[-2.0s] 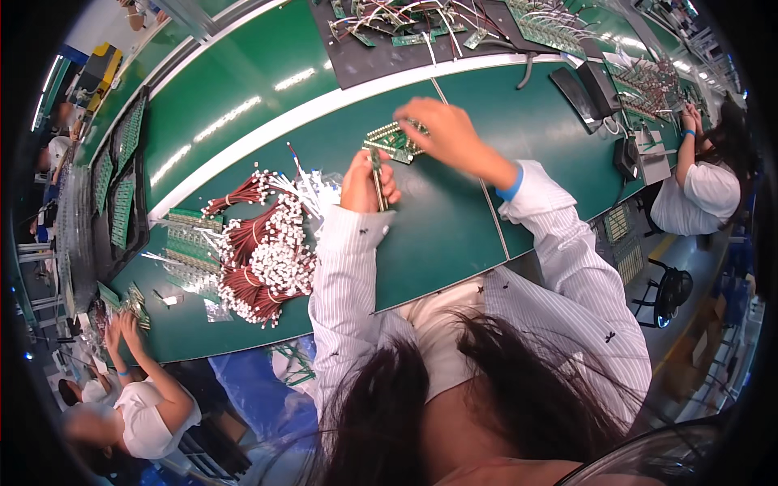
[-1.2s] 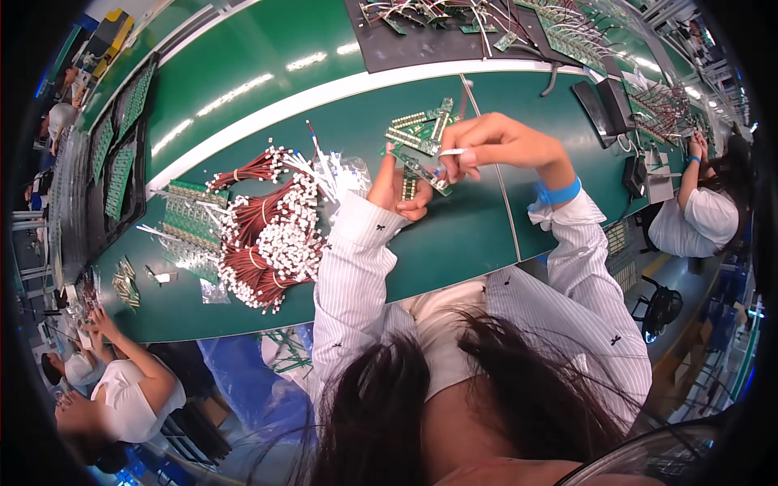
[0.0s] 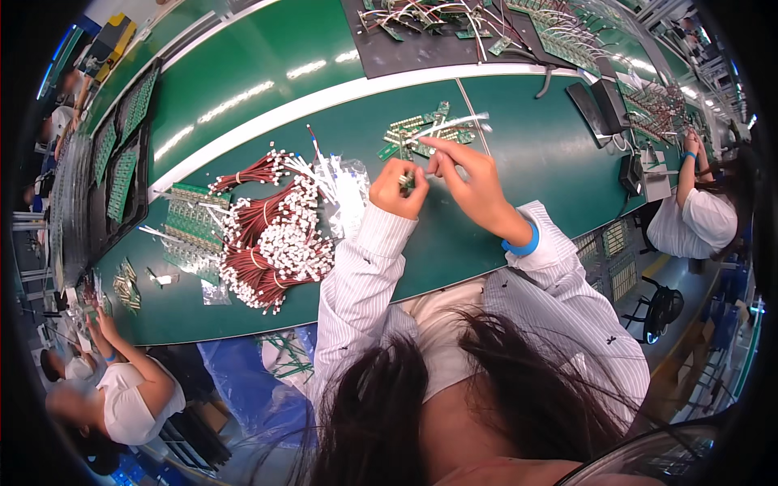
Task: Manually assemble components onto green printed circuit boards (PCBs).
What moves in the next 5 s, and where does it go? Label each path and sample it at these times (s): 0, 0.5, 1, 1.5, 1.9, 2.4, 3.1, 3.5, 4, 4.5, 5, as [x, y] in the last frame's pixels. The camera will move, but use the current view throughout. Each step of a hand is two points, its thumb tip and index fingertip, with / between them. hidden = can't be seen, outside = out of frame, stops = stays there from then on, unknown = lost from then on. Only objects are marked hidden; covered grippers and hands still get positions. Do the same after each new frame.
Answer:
long green circuit board: [406, 180] [412, 184] [396, 180] [385, 169] [383, 167] [383, 158] [401, 147] [410, 147] stops
small circuit board with red and white cables: [407, 143] [430, 159] [439, 146] [424, 156] [416, 164] [418, 176] [424, 159] [431, 161] [428, 164] stops
left hand: [418, 171]/[413, 171] [427, 178]/[426, 178] [372, 152]/[411, 151] [385, 161]/[386, 138] [380, 157]/[382, 140] [365, 152]/[361, 132] [392, 157]/[390, 148] [406, 163]/[404, 151] stops
right hand: [441, 160]/[429, 142] [424, 144]/[416, 141] [429, 139]/[424, 148] [421, 156]/[418, 164] [415, 165]/[413, 172] [412, 174]/[412, 176] [425, 159]/[422, 149] [426, 159]/[429, 151] [426, 159]/[428, 152] stops

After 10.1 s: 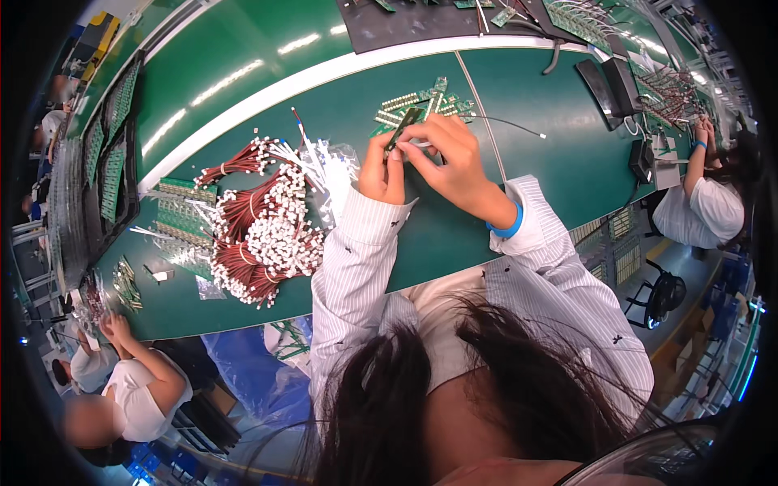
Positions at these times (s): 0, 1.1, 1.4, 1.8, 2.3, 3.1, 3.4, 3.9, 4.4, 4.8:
long green circuit board: [404, 129] [405, 128] [385, 126] [340, 125] [318, 139] [358, 134] [367, 133] [372, 143] [390, 146] hidden
small circuit board with red and white cables: [423, 148] [422, 151] [404, 167] [393, 157] [402, 107] [374, 141] [377, 137] [381, 144] [396, 155] hidden
left hand: [394, 149]/[399, 134] [387, 151]/[391, 135] [376, 144]/[378, 131] [336, 137]/[334, 124] [296, 138]/[303, 126] [357, 140]/[355, 118] [365, 142]/[359, 118] [378, 148]/[367, 128] [377, 159]/[372, 133] [381, 157]/[381, 127]
right hand: [405, 150]/[411, 144] [403, 151]/[406, 143] [430, 127]/[432, 98] [449, 123]/[448, 120] [517, 64]/[487, 78] [379, 144]/[382, 138] [379, 146]/[392, 147] [385, 162]/[388, 154] [406, 169]/[412, 158] [667, 137]/[661, 135]

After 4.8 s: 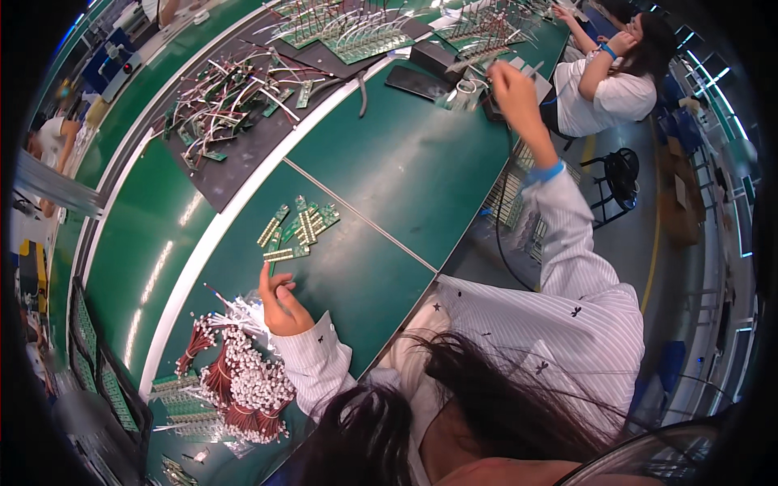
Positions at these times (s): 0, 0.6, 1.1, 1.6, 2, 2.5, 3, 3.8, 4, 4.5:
small circuit board with red and white cables: hidden hidden [301, 97] [301, 97] [301, 97] [295, 96] [235, 143] [296, 287] [298, 298] [320, 283]
left hand: [278, 282]/[267, 259] [265, 285]/[263, 267] [276, 273]/[277, 263] [310, 265]/[298, 251] [310, 268]/[326, 256] [309, 260]/[313, 265] [292, 263]/[296, 258] [310, 262]/[283, 242] [309, 260]/[280, 240] [320, 303]/[301, 278]
right hand: [498, 72]/[493, 74] [509, 67]/[508, 68] [383, 154]/[370, 148] [328, 205]/[322, 201] [322, 271]/[308, 269] [292, 103]/[301, 93] [256, 105]/[260, 109] [313, 287]/[307, 282] [312, 291]/[294, 285] [296, 241]/[284, 237]

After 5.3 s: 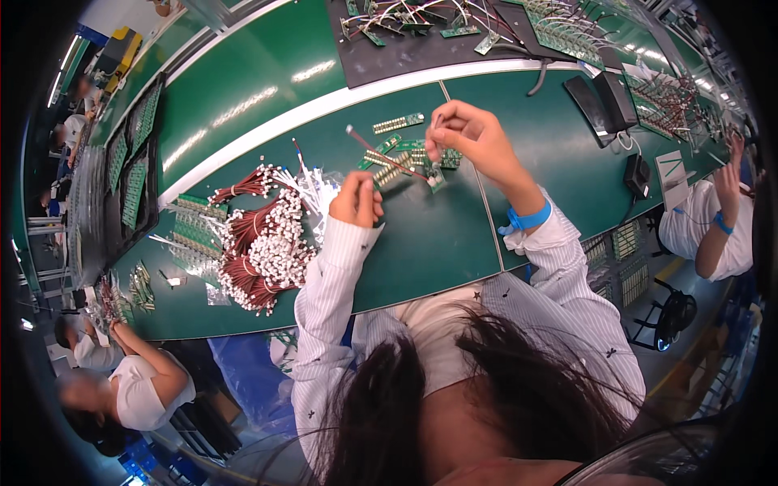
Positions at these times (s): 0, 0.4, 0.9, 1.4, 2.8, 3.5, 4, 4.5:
long green circuit board: [387, 174] [390, 151] [377, 162] [385, 158] [408, 154] [411, 155] [411, 153] [403, 154]
small circuit board with red and white cables: [435, 179] [445, 149] [409, 175] [423, 167] [412, 165] [413, 166] [411, 167] [405, 167]
left hand: [373, 183]/[376, 182] [370, 148]/[377, 141] [373, 159]/[370, 146] [380, 162]/[370, 147] [398, 170]/[399, 154] [398, 171]/[398, 157] [398, 171]/[398, 156] [392, 172]/[391, 161]
right hand: [438, 132]/[437, 127] [438, 130]/[440, 127] [411, 179]/[409, 176] [414, 169]/[411, 164] [421, 168]/[420, 161] [420, 166]/[419, 160] stops

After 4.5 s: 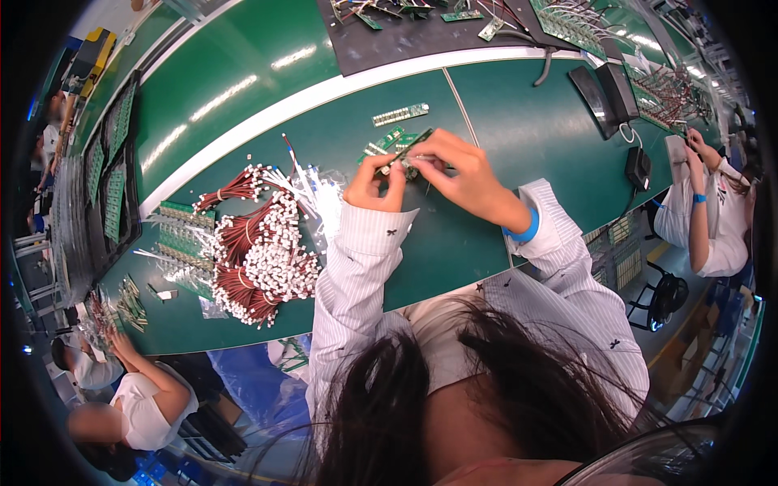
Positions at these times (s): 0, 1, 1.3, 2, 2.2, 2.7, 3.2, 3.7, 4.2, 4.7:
long green circuit board: [408, 148] [327, 159] [349, 154] [384, 175] [388, 179] [389, 174] [387, 166] hidden hidden hidden
small circuit board with red and white cables: [421, 168] [371, 145] [406, 195] [412, 176] [413, 175] [405, 173] [404, 168] hidden hidden hidden
left hand: [395, 166]/[393, 155] [310, 153]/[312, 146] [352, 154]/[358, 144] [390, 168]/[385, 147] [393, 168]/[384, 149] [396, 169]/[384, 150] [387, 170]/[380, 149] [376, 163]/[388, 147] [381, 162]/[387, 147] [428, 184]/[432, 158]
right hand: [421, 163]/[422, 155] [466, 173]/[449, 153] [445, 157]/[429, 153] [432, 173]/[418, 151] [430, 173]/[415, 151] [421, 176]/[411, 160] [411, 171]/[409, 157] [670, 140]/[668, 141] [643, 125]/[644, 128] [460, 191]/[461, 179]

